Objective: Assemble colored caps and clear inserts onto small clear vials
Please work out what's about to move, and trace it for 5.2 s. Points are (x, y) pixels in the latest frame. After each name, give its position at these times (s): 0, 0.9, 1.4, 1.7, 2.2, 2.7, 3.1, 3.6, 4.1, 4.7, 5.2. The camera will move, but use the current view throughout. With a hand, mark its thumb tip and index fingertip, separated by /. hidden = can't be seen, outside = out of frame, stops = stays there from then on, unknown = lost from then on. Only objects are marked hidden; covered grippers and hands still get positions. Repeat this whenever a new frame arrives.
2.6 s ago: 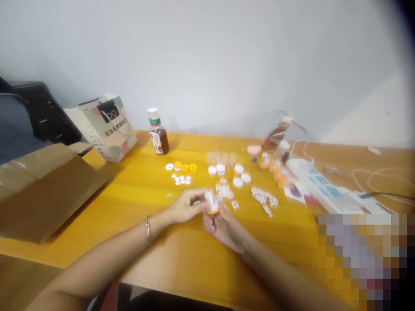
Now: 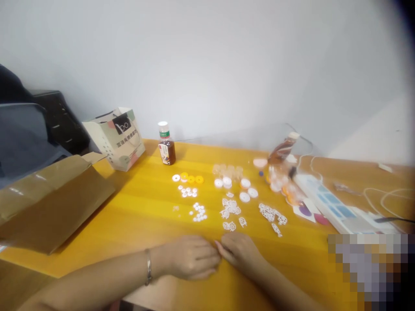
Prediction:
white disc with center hole: (176, 178) (176, 178) (176, 178) (176, 178) (176, 178) (174, 178) (177, 180) (212, 229) stops
left hand: (208, 266)/(219, 259) (175, 179)/(174, 175) (180, 186)/(181, 184) (194, 205)/(196, 204) (195, 202)/(197, 197) (177, 181)/(174, 172) (181, 186)/(182, 178) (214, 235)/(216, 221) (212, 229)/(213, 227) (175, 205)/(175, 207) (174, 207)/(174, 208)
right hand: (219, 241)/(226, 254) (219, 240)/(227, 252) (220, 240)/(227, 251) (220, 241)/(227, 246) (219, 240)/(226, 239) stops

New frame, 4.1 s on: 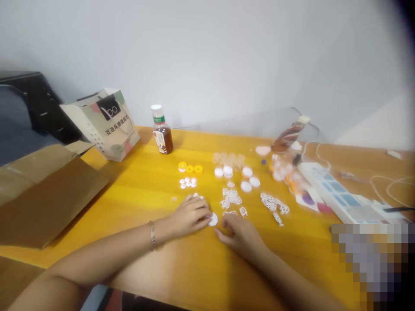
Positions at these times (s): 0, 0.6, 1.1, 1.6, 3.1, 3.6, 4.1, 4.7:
left hand: (211, 220)/(213, 218) (173, 196)/(172, 198) (172, 198)/(172, 199) (195, 208)/(195, 208) (208, 223)/(212, 221) (208, 221)/(212, 220) stops
right hand: (220, 228)/(226, 230) (220, 227)/(228, 231) (221, 227)/(228, 231) (220, 223)/(221, 226) (215, 223)/(216, 224) (217, 225)/(213, 218) stops

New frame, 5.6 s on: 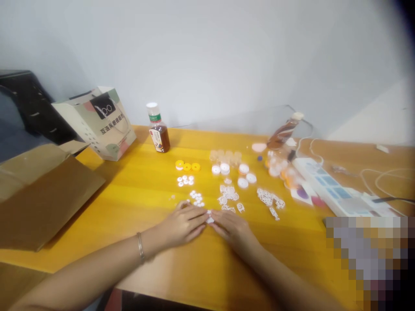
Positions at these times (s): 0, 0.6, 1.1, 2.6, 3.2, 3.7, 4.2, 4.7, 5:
white disc with center hole: (209, 217) (209, 216) (209, 216) (215, 208) (215, 209) (211, 213) (210, 214) (209, 215) (212, 211)
tiny white gear: hidden hidden hidden hidden (196, 194) (207, 207) hidden hidden hidden
left hand: (203, 226)/(211, 217) (204, 228)/(211, 219) (193, 201)/(198, 198) (192, 197)/(197, 194) (194, 197)/(196, 196) (209, 208)/(210, 210) (208, 209)/(209, 210) (210, 209)/(209, 205) (199, 197)/(199, 197)
right hand: (214, 223)/(208, 219) (216, 225)/(206, 222) (214, 223)/(208, 221) (215, 213)/(215, 208) (217, 210)/(214, 209) (212, 213)/(209, 212) (210, 211)/(207, 214) (210, 211)/(208, 215) (214, 209)/(211, 213)

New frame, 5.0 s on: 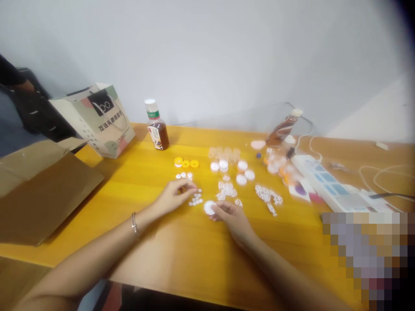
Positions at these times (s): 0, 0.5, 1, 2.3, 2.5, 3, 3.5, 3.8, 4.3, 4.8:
white disc with center hole: (209, 207) (212, 205) (213, 204) (211, 208) (211, 207) (211, 204) (209, 205) (212, 202) (220, 199) (219, 200)
tiny white gear: hidden (193, 203) (204, 204) (209, 210) hidden hidden hidden hidden hidden hidden
left hand: (197, 193)/(197, 194) (192, 204)/(192, 204) (198, 210)/(203, 207) (203, 219)/(210, 217) (203, 219)/(207, 218) (201, 211)/(208, 200) (204, 212)/(209, 199) (205, 202)/(210, 190) (238, 169)/(240, 168) (231, 168)/(230, 167)
right hand: (211, 205)/(209, 209) (215, 202)/(214, 207) (216, 202)/(215, 206) (212, 207)/(212, 210) (212, 206)/(213, 209) (216, 204)/(210, 204) (216, 205)/(209, 205) (220, 203)/(213, 201) (230, 200)/(222, 199) (229, 200)/(220, 199)

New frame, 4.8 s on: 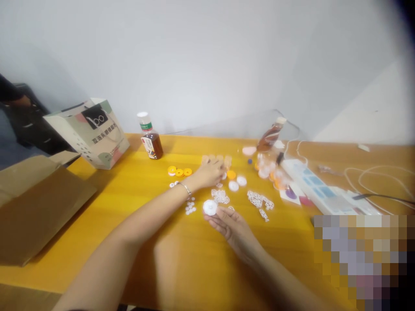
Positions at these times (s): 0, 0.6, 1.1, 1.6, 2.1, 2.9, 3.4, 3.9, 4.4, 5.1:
white disc with center hole: (209, 207) (210, 208) (209, 207) (207, 200) (206, 199) (204, 206) (204, 208) (203, 211) hidden hidden
white round cap: (232, 177) (228, 182) (223, 184) stops
orange round cap: (231, 175) (231, 174) (231, 173) (190, 184) (195, 198) (199, 207) (199, 210) (199, 213) (198, 218) (198, 225)
left hand: (223, 175)/(222, 174) (230, 177)/(230, 178) (228, 173)/(227, 174) (185, 183)/(190, 173) (192, 203)/(197, 188) (195, 212)/(204, 200) (195, 213)/(204, 203) (195, 217)/(205, 207) (199, 225)/(204, 210) (197, 230)/(204, 220)
right hand: (218, 208)/(211, 207) (218, 208)/(211, 207) (217, 208)/(210, 207) (215, 203)/(210, 201) (212, 204)/(208, 200) (208, 210)/(204, 205) (207, 213)/(202, 207) (206, 215)/(201, 211) (203, 218)/(198, 216) (230, 197)/(237, 207)

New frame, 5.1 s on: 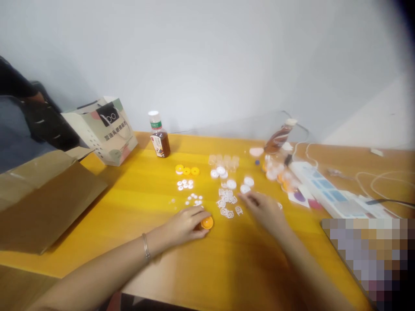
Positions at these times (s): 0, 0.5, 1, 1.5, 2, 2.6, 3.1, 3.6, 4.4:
oblong white plastic insert: (269, 213) (267, 212) (246, 206) (214, 215) (223, 206) (221, 201) (216, 187) (212, 201) (211, 204)
small white plastic frame: hidden hidden hidden hidden (222, 187) (216, 187) (211, 181) (210, 197) (209, 200)
left hand: (206, 228)/(212, 218) (208, 234)/(212, 224) (209, 238)/(215, 226) (211, 219)/(215, 210) (213, 190)/(225, 191) (208, 190)/(209, 191) (209, 184)/(213, 179) (208, 196)/(216, 197) (208, 200)/(219, 203)
right hand: (239, 197)/(246, 207) (264, 216)/(272, 214) (246, 209)/(248, 211) (217, 219)/(217, 214) (226, 207)/(228, 208) (224, 201)/(226, 204) (219, 189)/(217, 190) (214, 202)/(211, 205) (213, 205)/(210, 207)

